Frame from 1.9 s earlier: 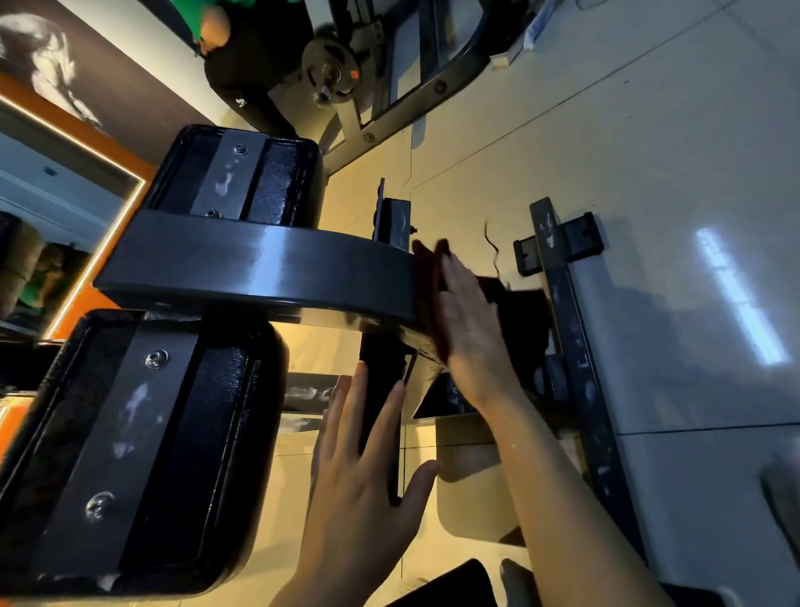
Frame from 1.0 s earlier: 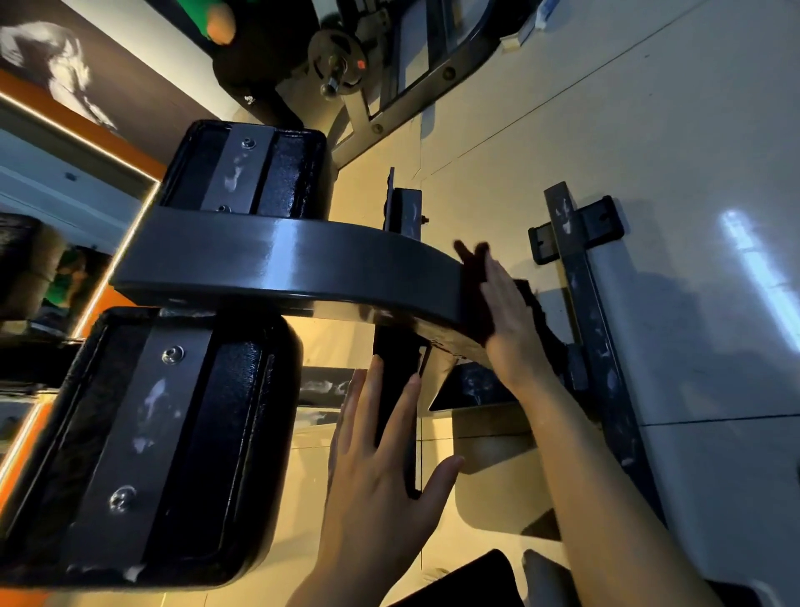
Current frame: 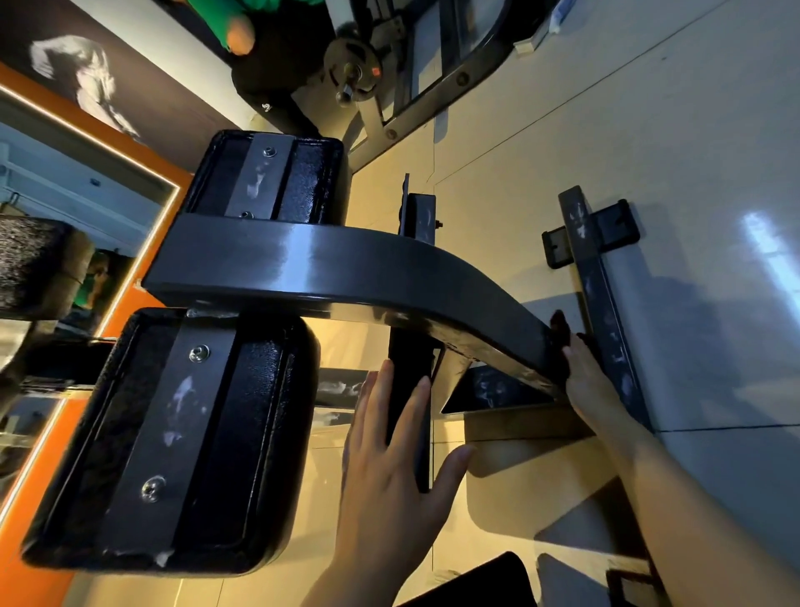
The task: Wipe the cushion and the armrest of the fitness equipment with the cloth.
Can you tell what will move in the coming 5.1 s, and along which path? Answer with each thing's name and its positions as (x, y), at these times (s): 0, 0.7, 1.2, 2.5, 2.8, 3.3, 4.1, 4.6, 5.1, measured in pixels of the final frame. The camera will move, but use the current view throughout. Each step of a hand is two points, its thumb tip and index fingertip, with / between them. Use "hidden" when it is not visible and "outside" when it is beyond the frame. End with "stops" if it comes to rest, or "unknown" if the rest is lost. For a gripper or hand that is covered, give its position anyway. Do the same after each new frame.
dark red cloth: (559, 344) (553, 341) (448, 288) (184, 265) (359, 280) (183, 270) (171, 271) (156, 297) (261, 285)
left hand: (470, 450)/(425, 369) (473, 454)/(434, 372) (467, 446)/(426, 377) (208, 493)/(250, 479) (215, 487)/(243, 466) (232, 467)/(255, 451) (233, 458)/(258, 454) (243, 460)/(258, 458) (211, 474)/(250, 461)
right hand: (562, 336)/(558, 323) (558, 351)/(561, 334) (428, 290)/(433, 237) (188, 301)/(161, 222) (358, 329)/(358, 244) (175, 310)/(173, 223) (155, 300)/(142, 231) (151, 302)/(143, 306) (252, 304)/(231, 267)

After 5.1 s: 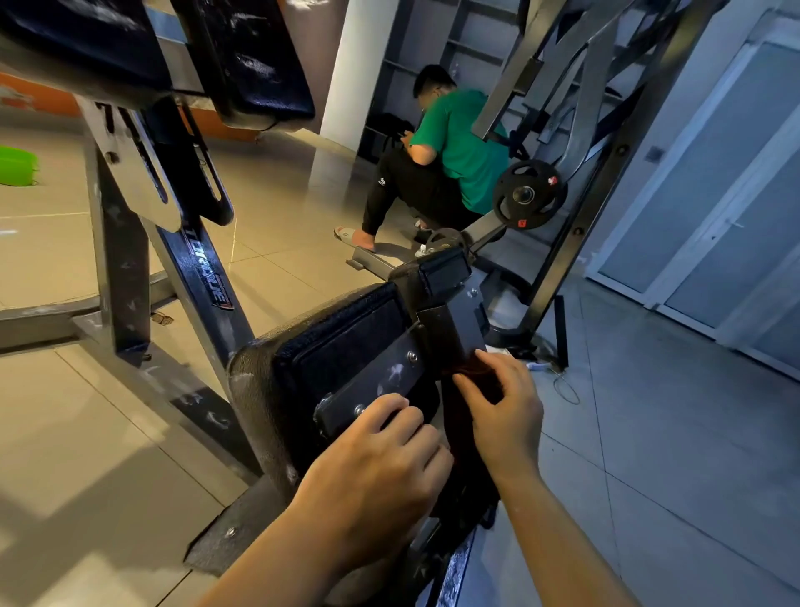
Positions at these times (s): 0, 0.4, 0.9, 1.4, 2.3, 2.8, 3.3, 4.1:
dark red cloth: (481, 380) (449, 309) (481, 419) (466, 361) (488, 417) (497, 456) (496, 464) (503, 439)
left hand: (429, 462)/(415, 467) (426, 462)/(413, 470) (428, 464)/(417, 468) (429, 468)/(410, 461) (449, 540)/(436, 525) outside/(436, 546) (432, 576)/(455, 519) (433, 570)/(453, 519)
right hand: (460, 376)/(473, 351) (427, 304)/(446, 290) (462, 427)/(496, 385) (446, 365)/(481, 323) (470, 421)/(506, 384) (484, 448)/(514, 422) (474, 464)/(519, 424) (483, 435)/(531, 414)

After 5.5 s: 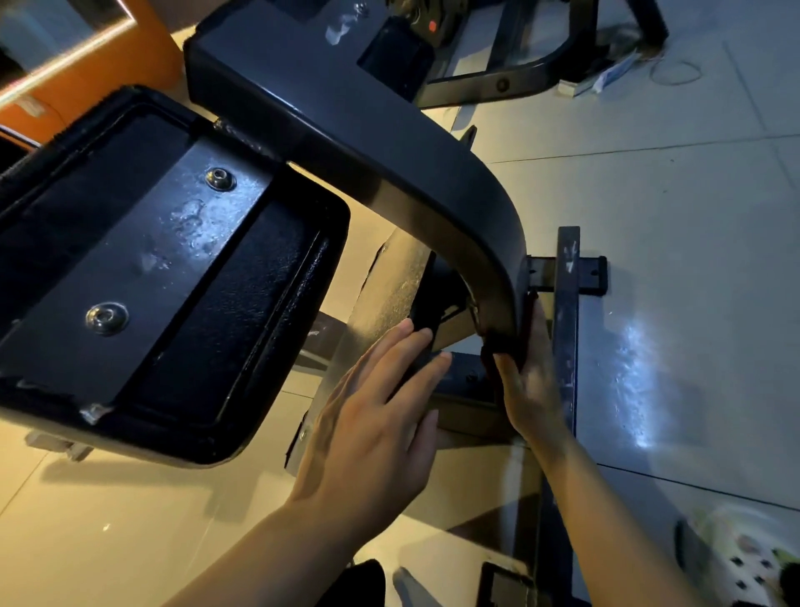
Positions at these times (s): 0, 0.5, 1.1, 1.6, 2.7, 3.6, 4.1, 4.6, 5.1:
dark red cloth: (512, 338) (504, 249) (519, 383) (513, 279) (517, 332) (533, 371) (534, 289) (527, 377) (516, 284)
left hand: (436, 407)/(447, 353) (433, 412)/(443, 358) (432, 410)/(446, 362) (431, 413)/(442, 365) (432, 412)/(445, 364) (430, 408)/(440, 370) (438, 415)/(445, 379) stops
right hand: (502, 347)/(539, 298) (466, 259)/(531, 197) (489, 394)/(527, 354) (475, 304)/(527, 242) (487, 341)/(525, 300) (507, 390)/(520, 357) (507, 322)/(522, 264) (493, 398)/(514, 360) (478, 312)/(533, 248)

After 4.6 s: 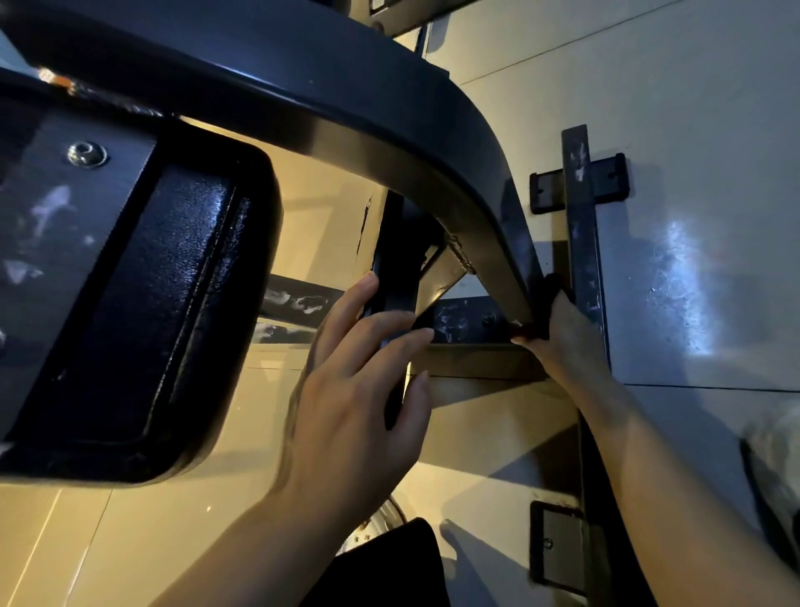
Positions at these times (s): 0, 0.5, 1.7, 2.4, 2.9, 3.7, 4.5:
dark red cloth: (544, 308) (498, 204) (546, 311) (493, 180) (535, 280) (548, 306) (474, 189)
left hand: (420, 369)/(427, 334) (422, 375)/(426, 332) (420, 375)/(426, 328) (422, 371)/(423, 331) (420, 369)/(425, 333) (420, 371)/(426, 342) (419, 374)/(425, 350)
right hand: (510, 337)/(527, 293) (460, 247)/(512, 155) (517, 333)/(530, 305) (432, 221)/(504, 137) (513, 304)/(528, 264) (532, 352)/(556, 304) (445, 216)/(492, 120)

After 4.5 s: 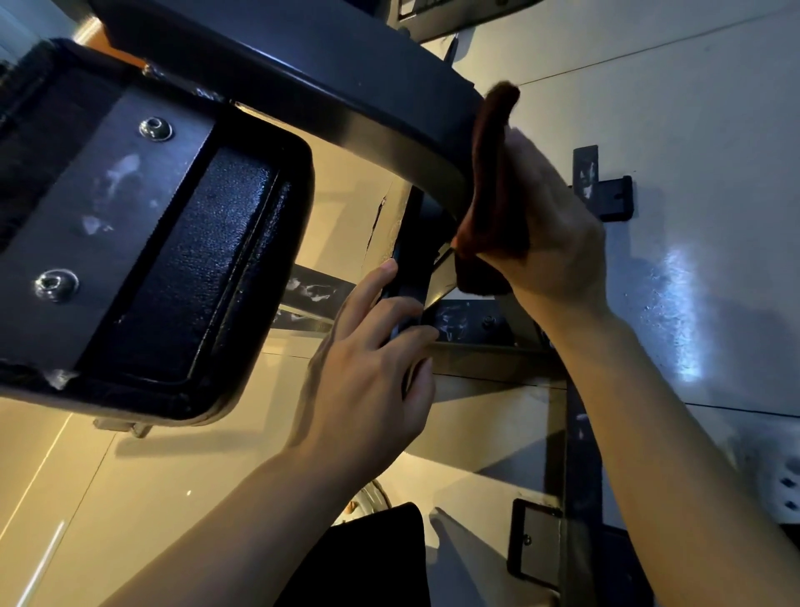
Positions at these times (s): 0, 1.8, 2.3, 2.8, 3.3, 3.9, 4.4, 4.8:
dark red cloth: (491, 194) hidden (514, 258) (543, 312) (479, 182) (538, 319) (531, 356) (537, 457)

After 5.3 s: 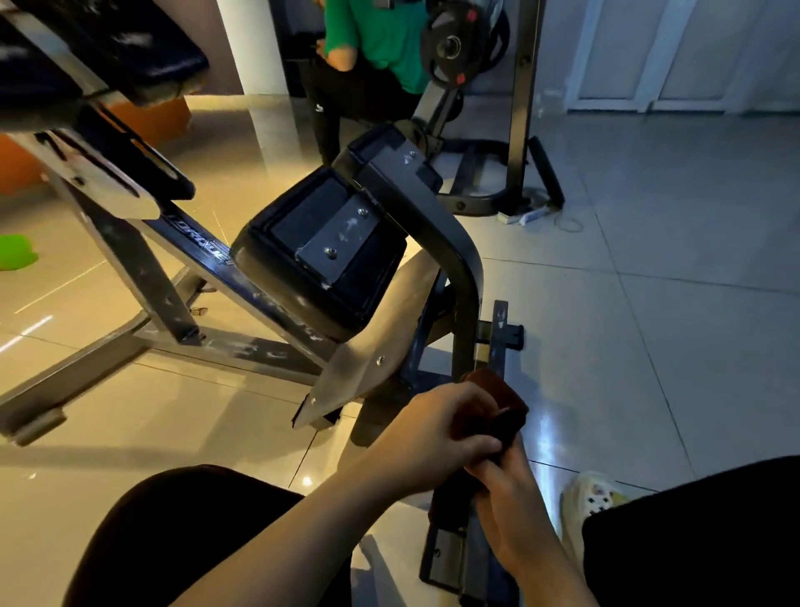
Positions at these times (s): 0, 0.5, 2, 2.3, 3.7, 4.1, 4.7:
dark red cloth: (485, 432) (451, 447) (482, 549) (476, 525) (483, 463) (486, 407) (485, 439)
left hand: (499, 435)/(502, 407) (466, 405)/(475, 400) (453, 552)/(443, 543) (452, 575)/(462, 587) (449, 512)/(451, 542) (457, 504)/(474, 543) (448, 510)/(458, 536)
right hand: (461, 454)/(467, 404) (461, 433)/(459, 389) (497, 491)/(495, 483) (463, 536)/(484, 500) (469, 467)/(485, 445) (482, 400)/(492, 383) (472, 444)/(487, 422)

